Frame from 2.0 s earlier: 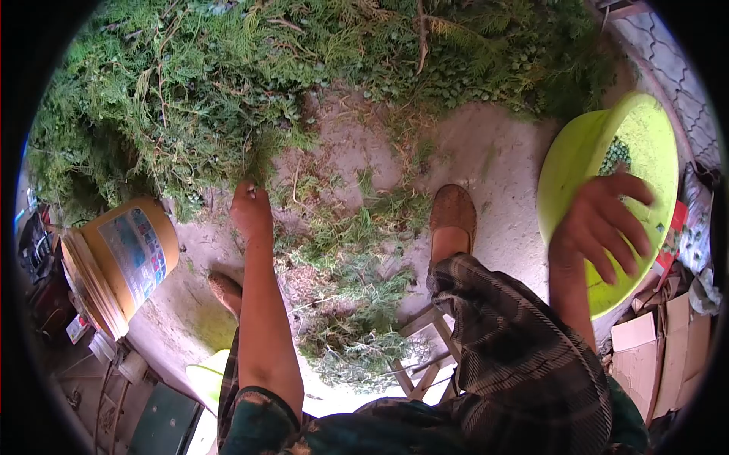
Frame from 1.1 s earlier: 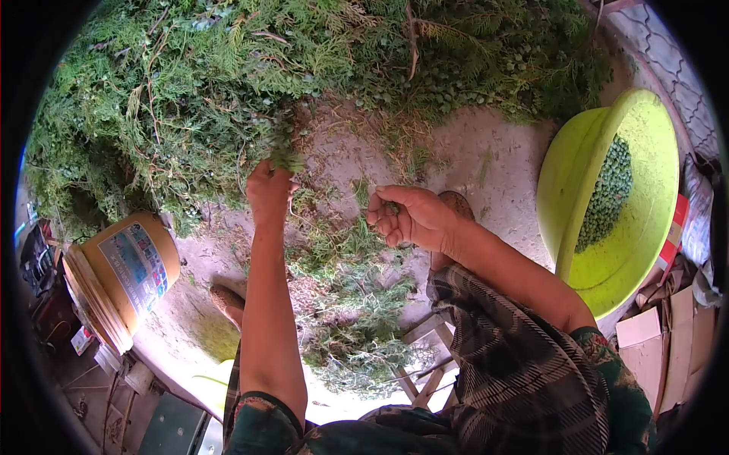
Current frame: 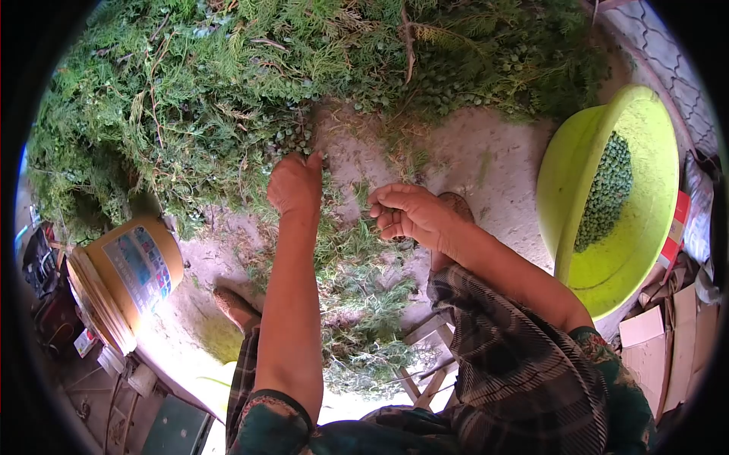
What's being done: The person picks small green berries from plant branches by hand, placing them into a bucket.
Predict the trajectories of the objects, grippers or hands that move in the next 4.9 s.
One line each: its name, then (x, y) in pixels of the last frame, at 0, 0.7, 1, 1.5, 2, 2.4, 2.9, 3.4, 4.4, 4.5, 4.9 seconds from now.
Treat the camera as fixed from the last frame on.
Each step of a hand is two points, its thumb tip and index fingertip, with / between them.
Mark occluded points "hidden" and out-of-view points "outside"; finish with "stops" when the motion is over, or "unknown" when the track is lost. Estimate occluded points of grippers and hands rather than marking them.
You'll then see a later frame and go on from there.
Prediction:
cypress sprig with green berries: (292, 146) (200, 239) (154, 349) outside outside outside hidden outside outside outside outside
left hand: (316, 158)/(303, 166) (189, 241)/(197, 237) (102, 364)/(129, 341) unknown
right hand: (382, 194)/(372, 201) (639, 201)/(650, 177) outside/(500, 439) unknown

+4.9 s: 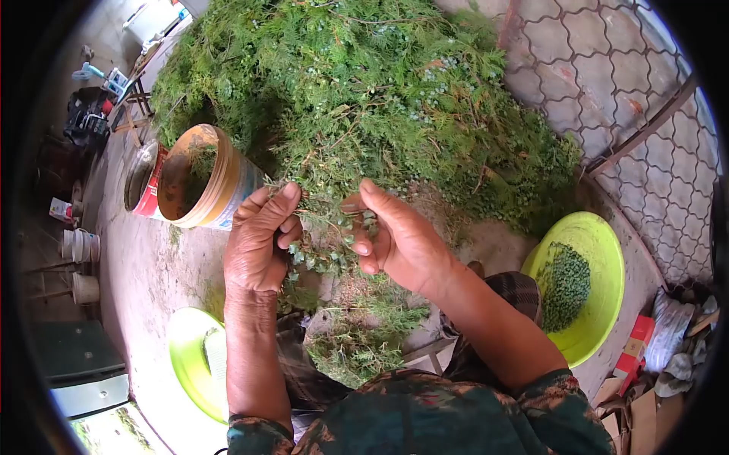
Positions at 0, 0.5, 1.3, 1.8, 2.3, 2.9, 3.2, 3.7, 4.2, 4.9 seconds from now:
cypress sprig with green berries: (310, 230) (292, 225) (300, 224) (321, 211) (324, 213) hidden hidden hidden hidden hidden
left hand: (289, 184)/(277, 199) (277, 180)/(273, 193) (284, 175)/(283, 187) (292, 187)/(300, 199) (294, 192)/(301, 201) (357, 192)/(351, 188) (363, 180)/(352, 180) (368, 205)/(359, 192) (381, 186)/(359, 178) (300, 206)/(295, 199)
right hand: (371, 184)/(353, 207) (340, 211)/(337, 222) (315, 241)/(317, 217) (341, 223)/(335, 207) (341, 214)/(339, 203) (307, 246)/(313, 230) (283, 253)/(297, 237) (287, 252)/(292, 245) (286, 256)/(295, 251) (313, 235)/(312, 263)

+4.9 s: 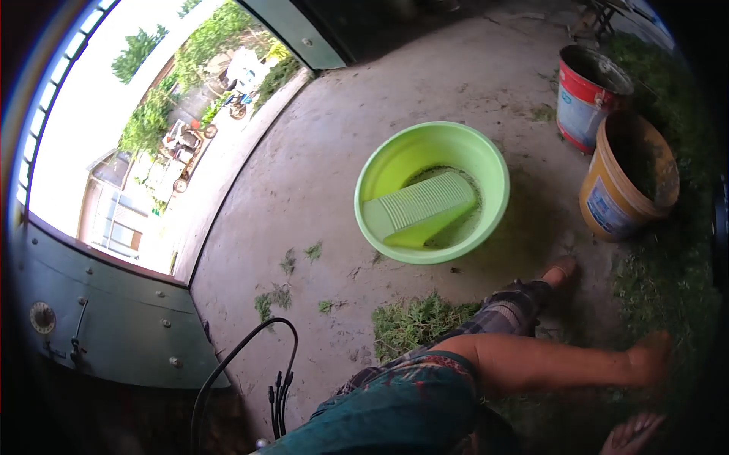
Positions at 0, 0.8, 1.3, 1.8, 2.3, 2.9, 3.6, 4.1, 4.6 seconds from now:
cypress sprig with green berries: hidden (662, 354) (656, 337) (645, 324) (656, 330) (679, 346) (675, 386) (674, 390) hidden
left hand: (661, 364)/(662, 349) (680, 342)/(680, 337) (674, 317)/(674, 311) (666, 304)/(666, 298) (675, 313)/(673, 311) (692, 330)/(690, 330) unknown
right hand: (659, 419)/(647, 424) (650, 407)/(646, 407) (588, 382)/(587, 383) (583, 375)/(585, 376) (608, 387)/(603, 388) unknown

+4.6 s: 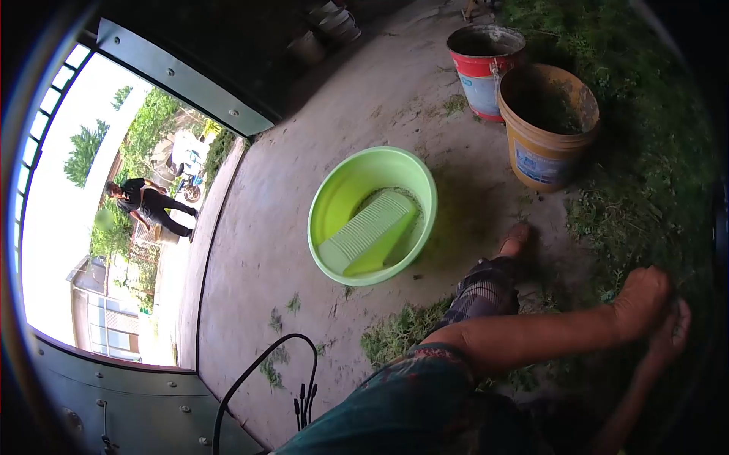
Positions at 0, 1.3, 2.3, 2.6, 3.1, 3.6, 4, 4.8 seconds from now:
cypress sprig with green berries: hidden (675, 343) (678, 313) (673, 310) (663, 290) (664, 320) (649, 273) (665, 320)
handful of small green berries: hidden hidden hidden (659, 385) (673, 392) (661, 351) (651, 382) hidden
left hand: (655, 310)/(653, 299) (675, 337)/(682, 324) (675, 331)/(671, 326) (677, 315)/(670, 312) (672, 287)/(666, 285) (671, 316)/(664, 318) (669, 242)/(663, 249) (662, 325)/(672, 312)
right hand: (673, 308)/(677, 296) (681, 373)/(667, 353) (674, 360)/(675, 357) (682, 363)/(663, 374) unknown

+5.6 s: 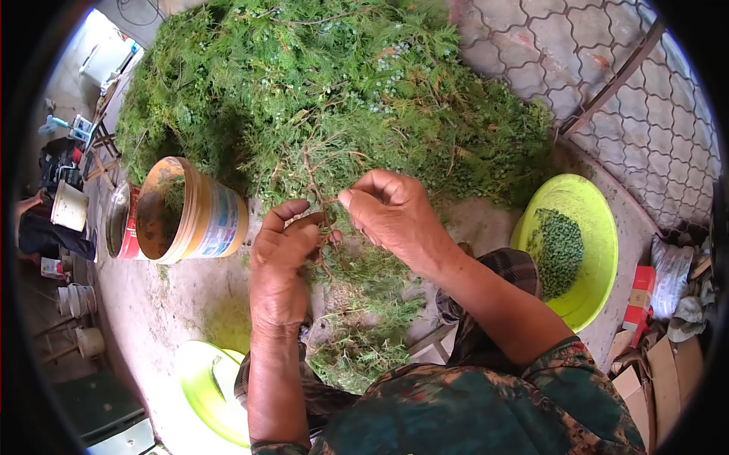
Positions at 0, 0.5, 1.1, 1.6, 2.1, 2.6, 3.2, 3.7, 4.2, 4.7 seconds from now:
cypress sprig with green berries: (319, 210) (318, 216) (311, 222) (293, 228) (322, 226) (315, 211) (330, 225) (302, 244) (339, 259) (325, 252)
left hand: (309, 224)/(304, 205) (310, 216)/(328, 222) (299, 227)/(316, 232) (278, 223)/(294, 226) (306, 224)/(314, 230) (300, 223)/(308, 214) (301, 233)/(312, 225) (275, 252)/(287, 233) (316, 278)/(325, 264) (310, 263)/(316, 256)
right hand: (345, 200)/(347, 211) (328, 224)/(329, 212) (332, 200)/(325, 207) (347, 201)/(347, 207) (316, 227)/(319, 219) (379, 178)/(370, 183) (335, 215)/(336, 214) (359, 205)/(356, 194) (329, 224)/(343, 238) (380, 145)/(370, 159)

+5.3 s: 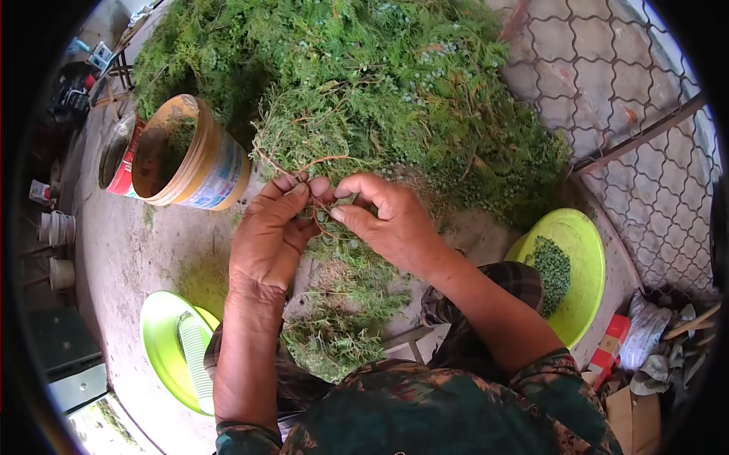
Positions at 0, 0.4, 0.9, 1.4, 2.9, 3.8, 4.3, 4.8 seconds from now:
cypress sprig with green berries: (310, 191) (314, 180) (313, 175) (288, 178) (294, 180) (302, 181) (296, 179) (290, 194)
handful of small green berries: hidden hidden hidden (405, 198) hidden hidden hidden (390, 205)
left hand: (298, 187)/(301, 178) (301, 181)/(306, 162) (309, 178)/(311, 165) (280, 169)/(278, 160) (297, 169)/(286, 168) (305, 179)/(297, 179) (295, 175)/(286, 173) (285, 172)/(285, 179)
right hand: (336, 211)/(338, 202) (345, 211)/(329, 193) (349, 205)/(340, 198) (401, 166)/(386, 186) (340, 182)/(343, 176) (340, 188)/(333, 202) (325, 222)/(323, 201) (376, 172)/(360, 188)

